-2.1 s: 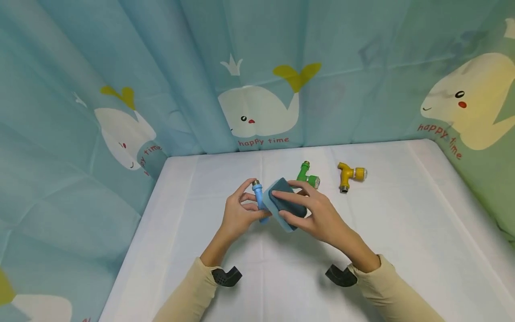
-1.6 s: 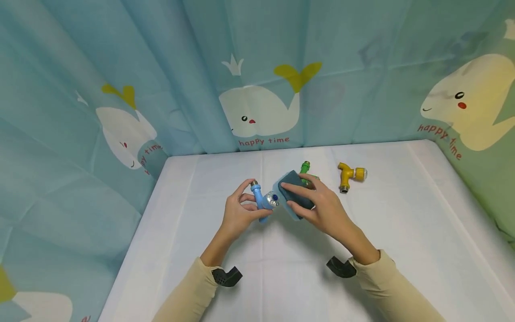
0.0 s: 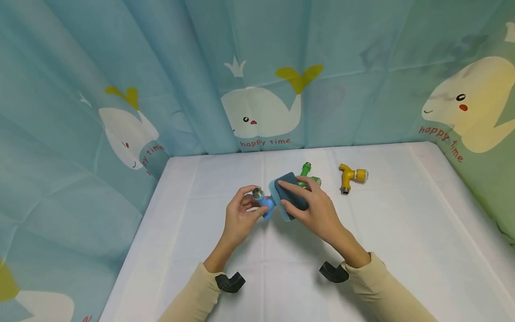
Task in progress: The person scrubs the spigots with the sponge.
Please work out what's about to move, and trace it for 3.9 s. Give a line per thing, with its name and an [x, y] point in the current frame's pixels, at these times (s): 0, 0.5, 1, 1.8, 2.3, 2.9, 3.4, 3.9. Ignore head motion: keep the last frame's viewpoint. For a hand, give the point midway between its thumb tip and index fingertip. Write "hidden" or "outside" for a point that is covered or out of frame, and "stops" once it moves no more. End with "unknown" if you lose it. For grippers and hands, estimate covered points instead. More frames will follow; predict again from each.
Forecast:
blue spigot: [266, 203] [263, 195] [261, 193] [266, 203] [260, 192] [264, 201] [259, 192] [262, 195]
blue scrub sponge: [289, 196] [291, 190] [297, 189] [301, 196] [278, 211] [288, 204] [278, 207] [288, 200]
left hand: [263, 200] [254, 191] [250, 188] [255, 189] [261, 197] [260, 201] [258, 196] [257, 195]
right hand: [283, 192] [284, 188] [292, 187] [296, 194] [276, 209] [277, 209] [276, 204] [279, 202]

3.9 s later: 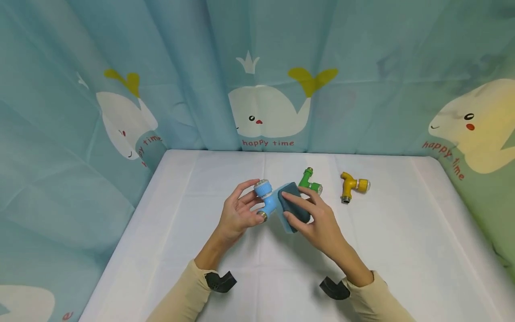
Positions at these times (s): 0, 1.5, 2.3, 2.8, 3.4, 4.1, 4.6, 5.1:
blue spigot: [267, 199] [262, 200] [260, 192] [255, 193] [254, 190] [259, 190] [265, 194] [258, 184]
blue scrub sponge: [293, 207] [287, 210] [287, 204] [291, 197] [274, 204] [285, 198] [292, 201] [340, 210]
left hand: [262, 199] [255, 196] [250, 188] [244, 186] [248, 188] [252, 193] [259, 195] [266, 181]
right hand: [283, 208] [282, 206] [279, 203] [283, 199] [268, 197] [277, 194] [286, 198] [334, 205]

